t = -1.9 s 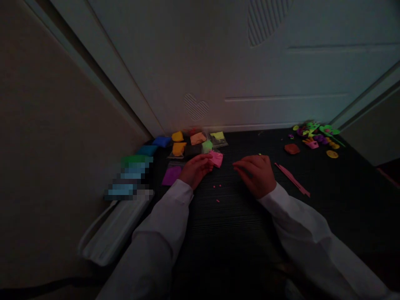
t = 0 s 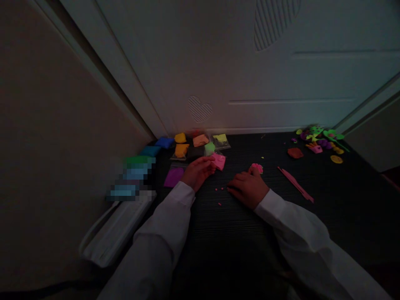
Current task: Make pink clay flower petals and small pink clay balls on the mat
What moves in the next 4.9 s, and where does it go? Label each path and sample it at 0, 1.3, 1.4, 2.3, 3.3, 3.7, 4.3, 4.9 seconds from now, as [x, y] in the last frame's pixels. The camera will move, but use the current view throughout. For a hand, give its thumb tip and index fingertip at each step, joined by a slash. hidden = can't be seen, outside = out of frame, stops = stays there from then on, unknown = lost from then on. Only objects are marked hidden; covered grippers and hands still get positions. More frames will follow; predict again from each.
tiny pink clay ball: [220, 204] hidden hidden hidden [236, 175] stops
right hand: [230, 190]/[228, 187] [229, 195]/[217, 188] [230, 194]/[219, 188] [231, 188]/[234, 185] [239, 176]/[240, 177] [238, 177]/[237, 175] [239, 177]/[237, 178] [239, 179]/[241, 183]

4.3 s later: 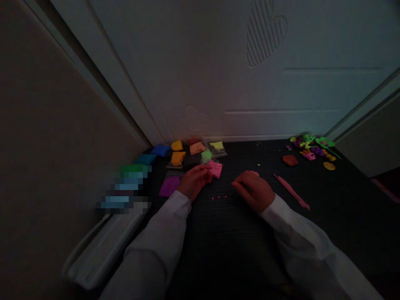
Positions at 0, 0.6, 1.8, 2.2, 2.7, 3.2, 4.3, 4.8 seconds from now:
tiny pink clay ball: [233, 184] [233, 185] [230, 185] [229, 191] [231, 185] [232, 184] [233, 188] [231, 196]
right hand: [236, 185]/[235, 186] [236, 187]/[238, 191] [233, 190]/[228, 187] [231, 192]/[233, 191] [234, 189]/[230, 186] [234, 187]/[234, 186] [234, 189]/[232, 186] [232, 198]/[231, 196]

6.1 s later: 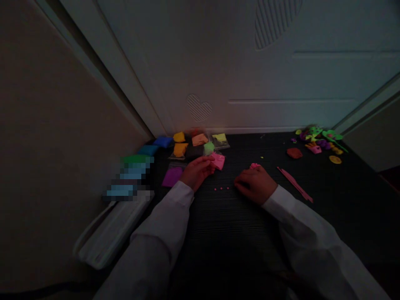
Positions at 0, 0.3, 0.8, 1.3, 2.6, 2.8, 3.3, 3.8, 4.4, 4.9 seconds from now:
right hand: [237, 185]/[236, 185] [237, 187]/[237, 186] [238, 184]/[233, 183] [235, 187]/[235, 184] [240, 180]/[236, 178] [234, 188]/[228, 184] [218, 194]/[215, 187] [223, 200]/[220, 198] [230, 211]/[223, 204] [231, 213]/[224, 204]

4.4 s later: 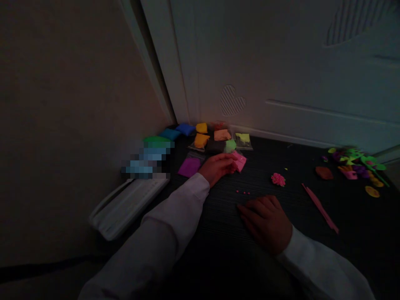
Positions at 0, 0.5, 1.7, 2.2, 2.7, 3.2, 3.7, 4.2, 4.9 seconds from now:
right hand: [244, 218]/[237, 208] [245, 220]/[238, 208] [248, 218]/[240, 205] [249, 211]/[243, 203] [251, 211]/[243, 204] [252, 218]/[243, 206] stops

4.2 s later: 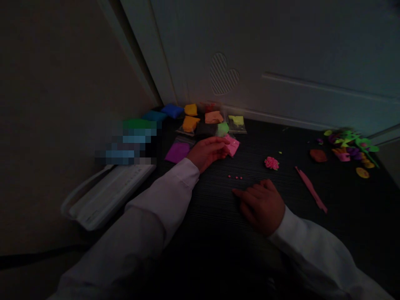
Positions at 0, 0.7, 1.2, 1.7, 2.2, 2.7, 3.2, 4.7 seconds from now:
tiny pink clay ball: hidden hidden hidden hidden hidden [251, 162] [234, 155] [237, 155]
right hand: [241, 202]/[234, 192] [241, 203]/[233, 192] [242, 203]/[233, 192] [242, 195]/[240, 191] [240, 200]/[237, 200] [257, 166]/[250, 164] [239, 173]/[237, 156] [240, 159]/[238, 156]

